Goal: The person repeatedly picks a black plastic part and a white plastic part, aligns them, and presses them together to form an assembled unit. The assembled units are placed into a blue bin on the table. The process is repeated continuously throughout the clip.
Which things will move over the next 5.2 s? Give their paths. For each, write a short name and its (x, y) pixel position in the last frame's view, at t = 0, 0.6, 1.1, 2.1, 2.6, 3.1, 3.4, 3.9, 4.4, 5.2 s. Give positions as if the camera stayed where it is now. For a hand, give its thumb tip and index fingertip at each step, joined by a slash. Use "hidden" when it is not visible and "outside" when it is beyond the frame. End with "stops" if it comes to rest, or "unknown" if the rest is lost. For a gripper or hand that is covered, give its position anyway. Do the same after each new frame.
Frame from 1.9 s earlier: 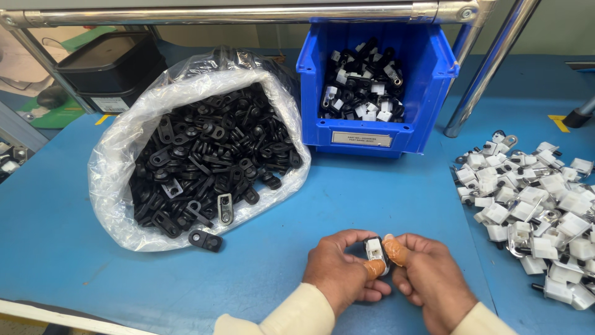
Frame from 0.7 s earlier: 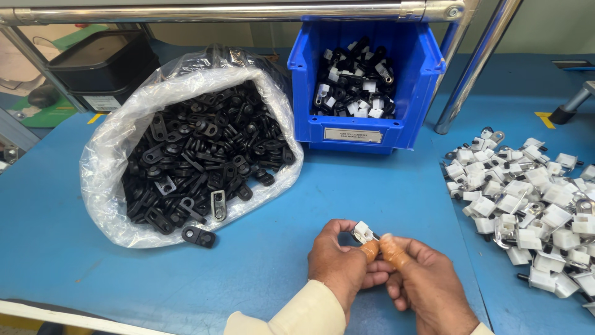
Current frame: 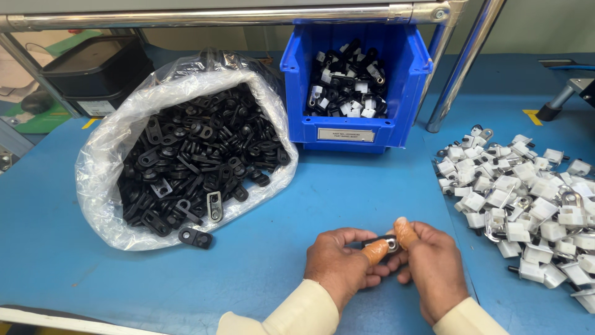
assembled black and white plastic unit: (381, 244) (384, 234) (382, 230) (373, 229) (380, 236) (382, 244) (386, 245) (383, 242) (389, 238) (395, 235)
left hand: (378, 248)/(376, 240) (378, 227)/(379, 238) (382, 215)/(378, 233) (380, 225)/(371, 237) (384, 229)/(375, 245) (385, 252)/(375, 249) (395, 252)/(379, 251) (384, 249)/(373, 248) (394, 240)/(381, 247) (375, 243)/(368, 240)
right hand: (398, 224)/(388, 238) (396, 227)/(390, 239) (399, 221)/(384, 239) (388, 230)/(381, 242) (410, 214)/(396, 233) (392, 227)/(390, 243) (396, 229)/(394, 244) (400, 233)/(394, 247) (417, 220)/(399, 238) (414, 230)/(405, 229)

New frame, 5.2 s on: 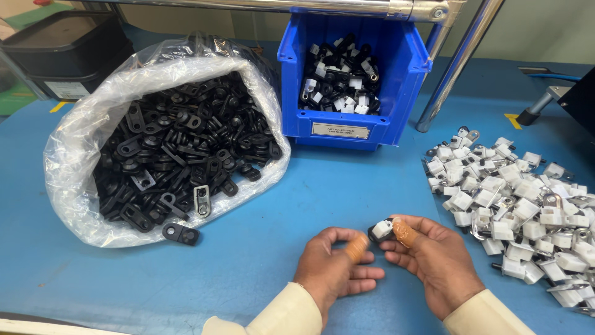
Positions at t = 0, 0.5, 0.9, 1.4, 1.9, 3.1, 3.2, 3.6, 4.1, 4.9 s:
assembled black and white plastic unit: (381, 231) (379, 234) (370, 235) (363, 269) hidden hidden hidden hidden hidden hidden
black oblong plastic part: (202, 200) (202, 200) (202, 200) (202, 200) hidden (339, 244) (340, 248) (339, 246) (345, 244) hidden
white plastic switch with black pin: hidden hidden hidden hidden hidden (412, 219) (407, 219) (403, 223) (399, 229) (369, 236)
left hand: (363, 239)/(356, 236) (382, 246)/(375, 236) (365, 243)/(364, 225) (341, 274)/(336, 253) (211, 203)/(193, 182) (337, 233)/(330, 234) (338, 238)/(329, 236) (338, 238)/(327, 238) (338, 236)/(327, 239) (359, 244)/(358, 246)
right hand: (400, 226)/(391, 225) (397, 229)/(392, 228) (387, 237)/(379, 225) (370, 260)/(361, 252) (374, 229)/(370, 223) (424, 231)/(432, 223) (416, 227)/(425, 224) (399, 228)/(411, 218) (394, 235)/(403, 226) (369, 244)/(377, 223)

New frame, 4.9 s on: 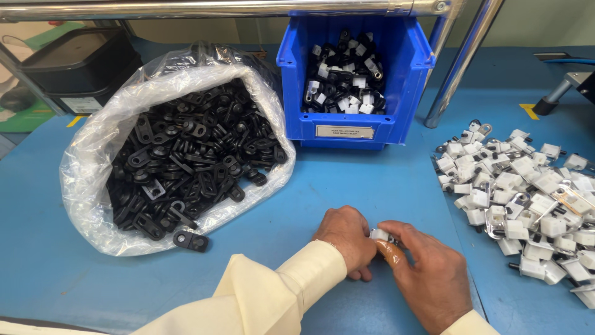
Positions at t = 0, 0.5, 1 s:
white plastic switch with black pin: (380, 236) (391, 242) (392, 247)
right hand: (381, 244)/(387, 223) (389, 250)/(396, 228) (388, 252)/(398, 233)

